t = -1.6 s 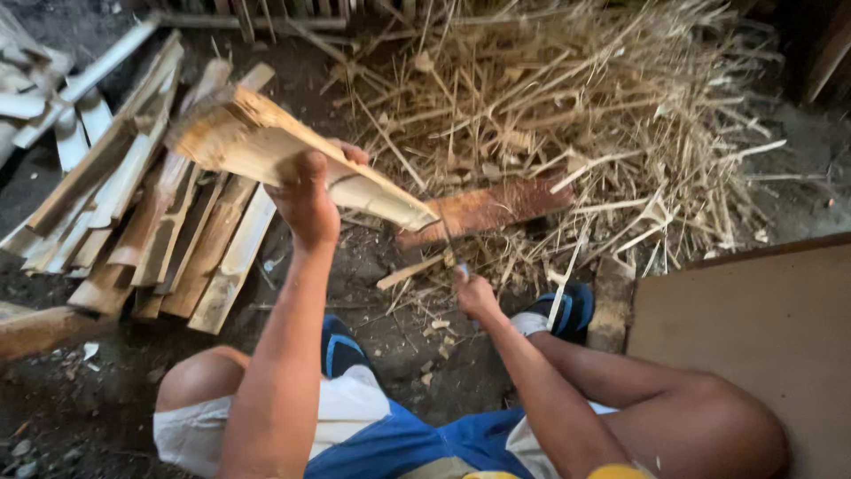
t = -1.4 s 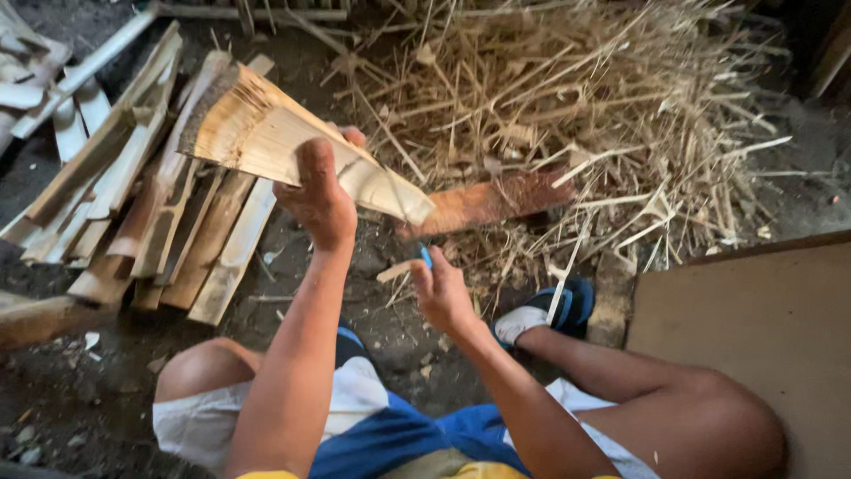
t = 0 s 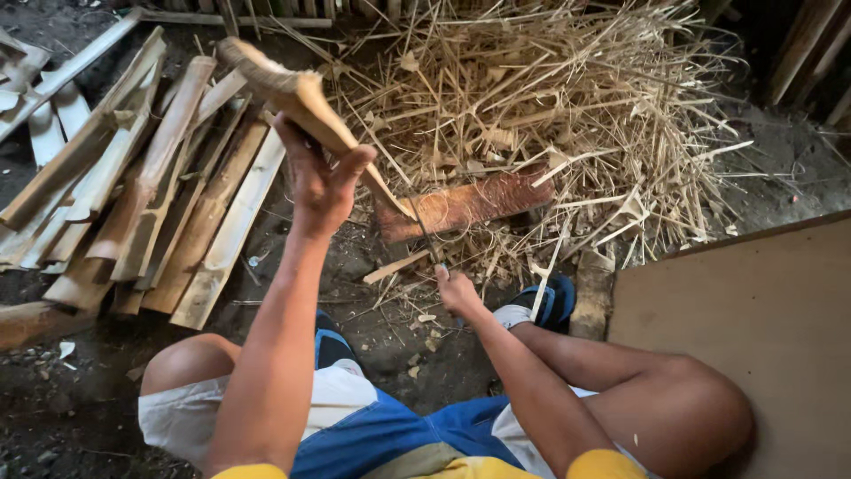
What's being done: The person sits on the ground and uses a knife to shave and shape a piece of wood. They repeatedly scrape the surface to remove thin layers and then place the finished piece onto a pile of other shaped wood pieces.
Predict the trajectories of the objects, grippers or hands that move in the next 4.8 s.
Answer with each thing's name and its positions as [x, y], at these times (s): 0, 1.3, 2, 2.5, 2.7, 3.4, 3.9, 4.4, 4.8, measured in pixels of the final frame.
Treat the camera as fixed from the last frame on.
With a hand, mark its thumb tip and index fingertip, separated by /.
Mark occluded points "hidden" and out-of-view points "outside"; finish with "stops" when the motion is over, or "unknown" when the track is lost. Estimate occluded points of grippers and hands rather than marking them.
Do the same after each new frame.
machete with blue handle: [427, 234] [433, 243] [477, 111] [416, 139] [514, 107] [404, 210] [412, 214] [430, 237] [434, 247]
split bamboo piece with green streak: [326, 129] [309, 129] [270, 164] [261, 172] [263, 162] [269, 158] [267, 151] [281, 121] [300, 116]
left hand: [367, 157]/[300, 96] [371, 171]/[351, 149] [377, 199]/[370, 175] [380, 197]/[371, 180] [381, 198]/[371, 178] [385, 200]/[376, 179] [385, 196]/[375, 176] [341, 166]/[284, 156] [331, 131]/[305, 124]
right hand: [439, 267]/[446, 286] [438, 289]/[447, 289] [466, 176]/[468, 168] [436, 199]/[440, 204] [444, 195]/[452, 185] [418, 249]/[429, 241] [423, 236]/[431, 239] [435, 281]/[447, 286] [440, 294]/[445, 303]

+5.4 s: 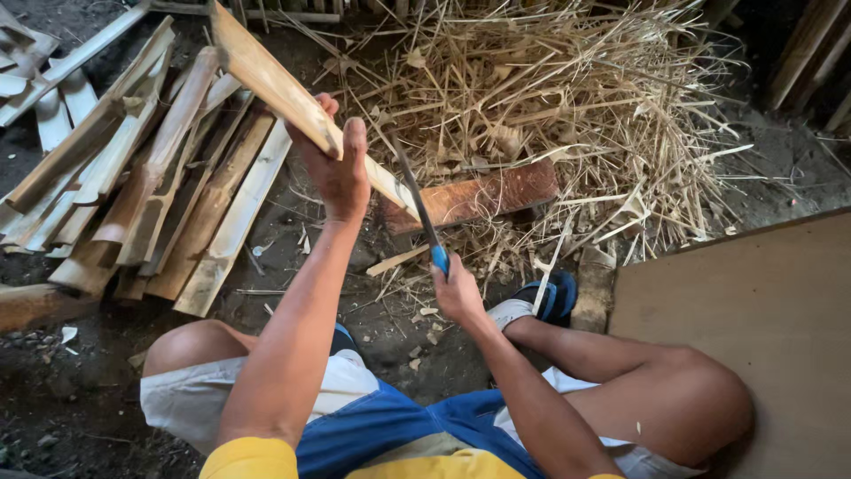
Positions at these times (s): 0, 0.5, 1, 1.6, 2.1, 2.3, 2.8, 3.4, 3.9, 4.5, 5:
machete with blue handle: [420, 206] [378, 160] [386, 156] [402, 185] [409, 200] [407, 192] [416, 210] [417, 214] [413, 204] [418, 237] [425, 228]
split bamboo piece with green streak: [319, 130] [318, 111] [330, 114] [300, 102] [308, 104] [336, 102] [344, 104] [349, 103] [338, 111] [318, 114] [309, 129]
left hand: [357, 125]/[289, 91] [347, 113]/[302, 80] [352, 125]/[330, 80] [326, 104]/[287, 63] [343, 116]/[300, 75] [380, 122]/[356, 92] [372, 128]/[355, 98] [382, 128]/[357, 101] [378, 130]/[360, 110] [327, 108]/[328, 84] [326, 119]/[332, 119]
right hand: [434, 267]/[445, 260] [413, 260]/[424, 248] [414, 247]/[424, 232] [409, 242]/[421, 235] [414, 244]/[420, 240] [419, 240]/[424, 244] [424, 236]/[438, 228] [429, 244]/[441, 241] [427, 243]/[438, 240] [427, 265]/[431, 273] [433, 258]/[437, 278]

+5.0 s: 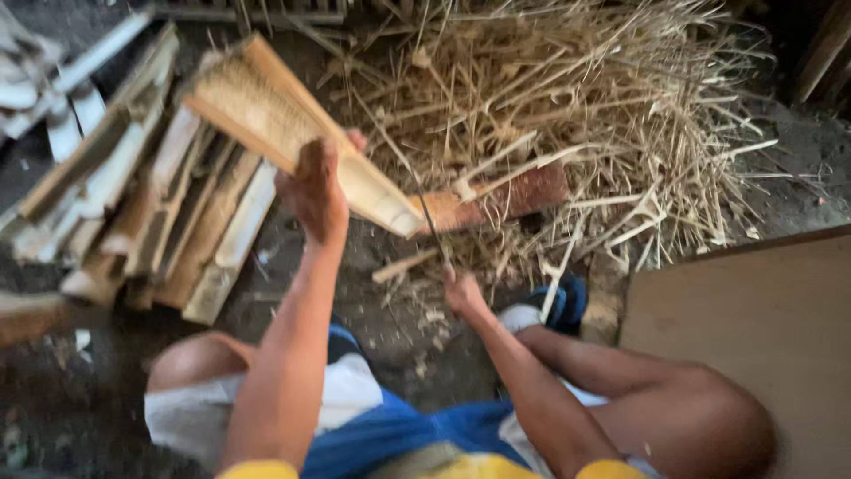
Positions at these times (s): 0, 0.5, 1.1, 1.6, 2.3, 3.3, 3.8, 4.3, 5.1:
machete with blue handle: [433, 233] [438, 235] [402, 213] [435, 243] [435, 237] [408, 197] [433, 204] [557, 71] [419, 203]
split bamboo piece with green streak: [312, 144] [297, 159] [318, 138] [326, 137] [293, 135] [272, 167] [279, 148] [283, 155] [287, 160]
left hand: [329, 135]/[336, 133] [305, 159]/[320, 144] [374, 162]/[302, 106] [371, 161]/[304, 99] [340, 150]/[263, 138] [383, 195]/[367, 172] [381, 188]/[360, 163] [385, 190]/[368, 169] [399, 199]/[387, 177]
right hand: [442, 263]/[446, 283] [450, 272]/[455, 289] [419, 272]/[417, 283] [450, 280]/[452, 292] [444, 276]/[444, 291] [422, 243]/[431, 237] [426, 227]/[435, 224] [472, 164]/[477, 149] [433, 243]/[443, 233]

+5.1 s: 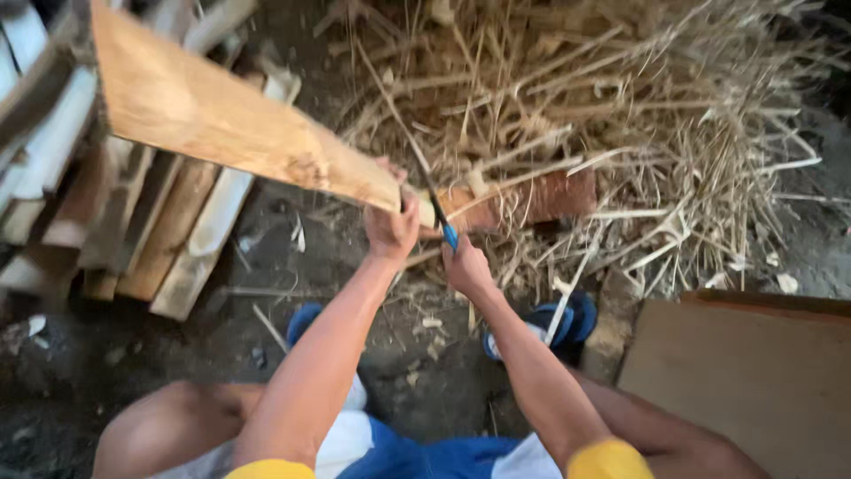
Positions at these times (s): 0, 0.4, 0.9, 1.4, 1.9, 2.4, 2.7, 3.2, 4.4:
machete with blue handle: [432, 193] [581, 138] [499, 121] [433, 189] [445, 211] [437, 240] [422, 246] [339, 211] [267, 202]
split bamboo piece with green streak: [279, 144] [266, 145] [257, 139] [256, 148] [244, 149] [367, 103] [330, 100] outside hidden
left hand: [413, 199]/[402, 174] [396, 191]/[389, 174] [392, 187]/[379, 160] [387, 193]/[370, 165] [406, 216]/[396, 201] [411, 272]/[401, 246] [402, 266]/[392, 249] [90, 107]/[79, 115] [225, 240]/[222, 235]
right hand: [443, 242]/[455, 230] [470, 215]/[474, 205] [466, 215]/[466, 216] [446, 253]/[455, 254] [449, 264]/[455, 274] [448, 281]/[453, 293] [435, 281]/[443, 289] [386, 262]/[397, 259] [318, 252]/[333, 259]

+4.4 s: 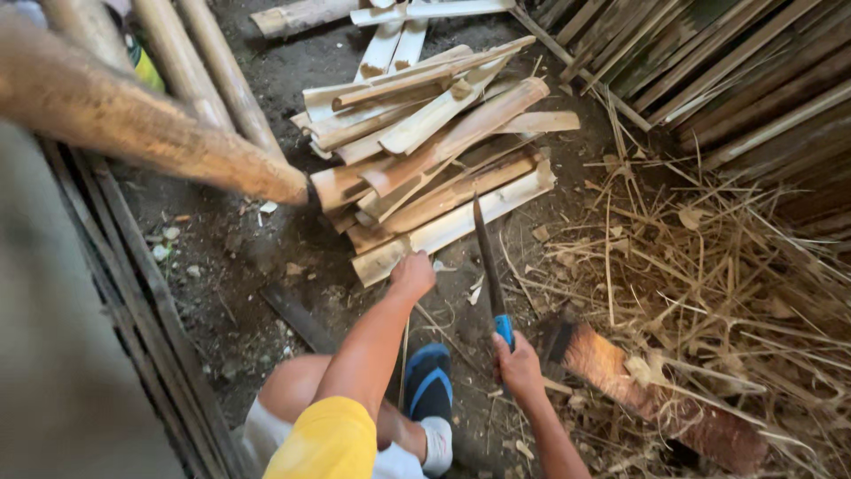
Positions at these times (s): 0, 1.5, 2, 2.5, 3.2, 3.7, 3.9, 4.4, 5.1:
machete with blue handle: [491, 273] [602, 343] [667, 437] [690, 462] [653, 427] [614, 372] [663, 369] [648, 378] [671, 356]
pale split bamboo piece with jagged end: [455, 224] [578, 247] [703, 379] outside outside [783, 400] [751, 387] [791, 403] [834, 423]
left hand: [424, 266]/[422, 260] [533, 316]/[532, 274] [696, 361]/[673, 294] outside/[843, 352] outside [768, 356]/[744, 275] [734, 340]/[688, 259] [765, 351]/[743, 276] [790, 376]/[768, 294]
right hand: [496, 336]/[498, 350] [568, 414]/[564, 423] outside outside [630, 457]/[647, 465] [586, 425]/[581, 430] [623, 444]/[622, 445] [627, 429]/[639, 433] [623, 425]/[637, 426]

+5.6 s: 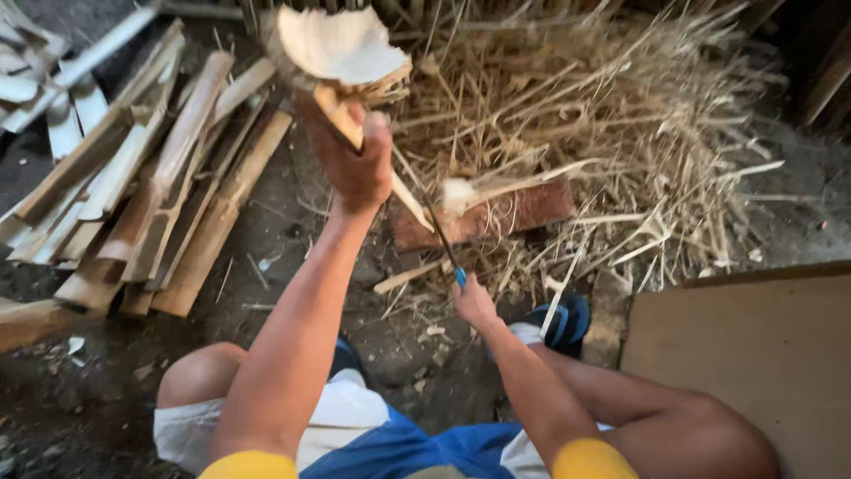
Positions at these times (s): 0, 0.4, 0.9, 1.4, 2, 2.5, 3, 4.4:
machete with blue handle: [444, 242] [430, 183] [413, 173] [417, 209] [407, 198] [417, 222] [421, 215] [436, 203]
pale split bamboo piece with jagged end: [368, 144] [383, 167] [395, 173] [380, 148] [341, 164] [352, 159] [363, 171] [361, 164]
left hand: [372, 119]/[324, 84] [374, 154]/[357, 128] [391, 177]/[354, 148] [383, 149]/[367, 122] [351, 157]/[339, 136] [361, 158]/[355, 144] [382, 171]/[369, 154] [359, 151]/[381, 139]
right hand: [454, 280]/[468, 266] [450, 266]/[460, 253] [430, 254]/[445, 233] [419, 247]/[432, 228] [423, 248]/[435, 242] [424, 254]/[437, 247] [429, 253]/[440, 248] [454, 277]/[454, 289]

